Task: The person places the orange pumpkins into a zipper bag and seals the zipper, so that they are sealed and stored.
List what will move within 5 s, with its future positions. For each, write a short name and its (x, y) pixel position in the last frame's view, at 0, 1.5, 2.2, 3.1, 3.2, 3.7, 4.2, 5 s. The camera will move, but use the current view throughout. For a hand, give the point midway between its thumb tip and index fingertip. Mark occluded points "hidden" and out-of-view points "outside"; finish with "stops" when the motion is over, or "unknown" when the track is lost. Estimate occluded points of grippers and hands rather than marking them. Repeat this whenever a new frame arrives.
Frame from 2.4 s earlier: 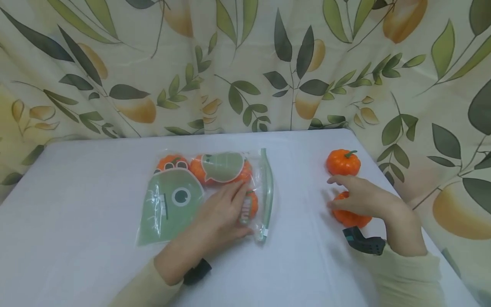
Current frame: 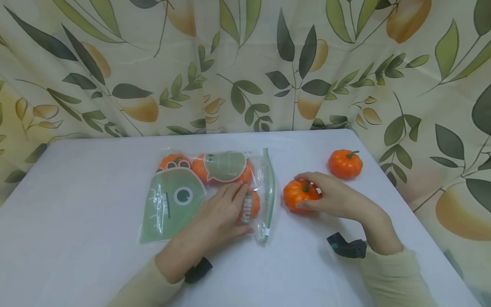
small orange pumpkin: (301, 196) (265, 199) (264, 199) (257, 204) (257, 205) (253, 205) (244, 204) (246, 204)
right hand: (305, 194) (281, 201) (279, 197) (274, 197) (275, 198) (278, 205) (275, 207) (314, 171)

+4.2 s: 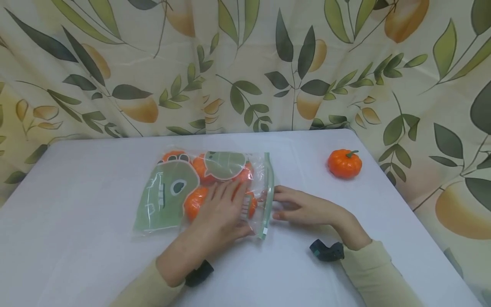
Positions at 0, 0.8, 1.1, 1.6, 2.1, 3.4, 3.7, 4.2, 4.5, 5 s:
small orange pumpkin: (344, 164) (344, 164) (344, 164) (342, 163) (342, 164) (315, 175) (315, 176) (314, 178) (309, 179) (294, 186)
right hand: (275, 207) (313, 171) (339, 159) (350, 158) (348, 161) (323, 174) (321, 176) (320, 176) (316, 176) (300, 183)

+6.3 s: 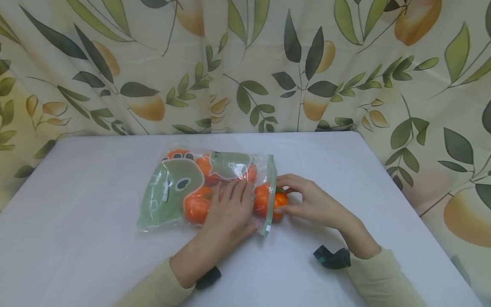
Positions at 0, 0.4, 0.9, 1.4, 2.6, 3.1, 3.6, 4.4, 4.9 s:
small orange pumpkin: hidden hidden (230, 197) (228, 197) (203, 208) (208, 211) stops
small orange pumpkin: (271, 202) (266, 203) (265, 204) (263, 203) (238, 198) stops
left hand: (263, 204) (264, 209) (268, 209) (266, 208) (268, 208) (273, 214) (279, 220) (276, 223) (270, 213)
right hand: (281, 199) (280, 198) (277, 199) (283, 207) (276, 206) (284, 191) (287, 178) (281, 193) (280, 206)

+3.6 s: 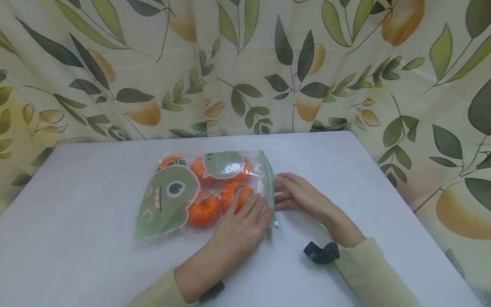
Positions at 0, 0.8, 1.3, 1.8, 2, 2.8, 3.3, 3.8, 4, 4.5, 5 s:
left hand: (274, 220) (272, 222) (266, 213) (263, 215) (262, 216) (269, 220) (269, 221) (270, 226) stops
right hand: (282, 178) (276, 193) (275, 206) (272, 207) (271, 209) (274, 198) (275, 190) (274, 183) (273, 179) (271, 171) (270, 161)

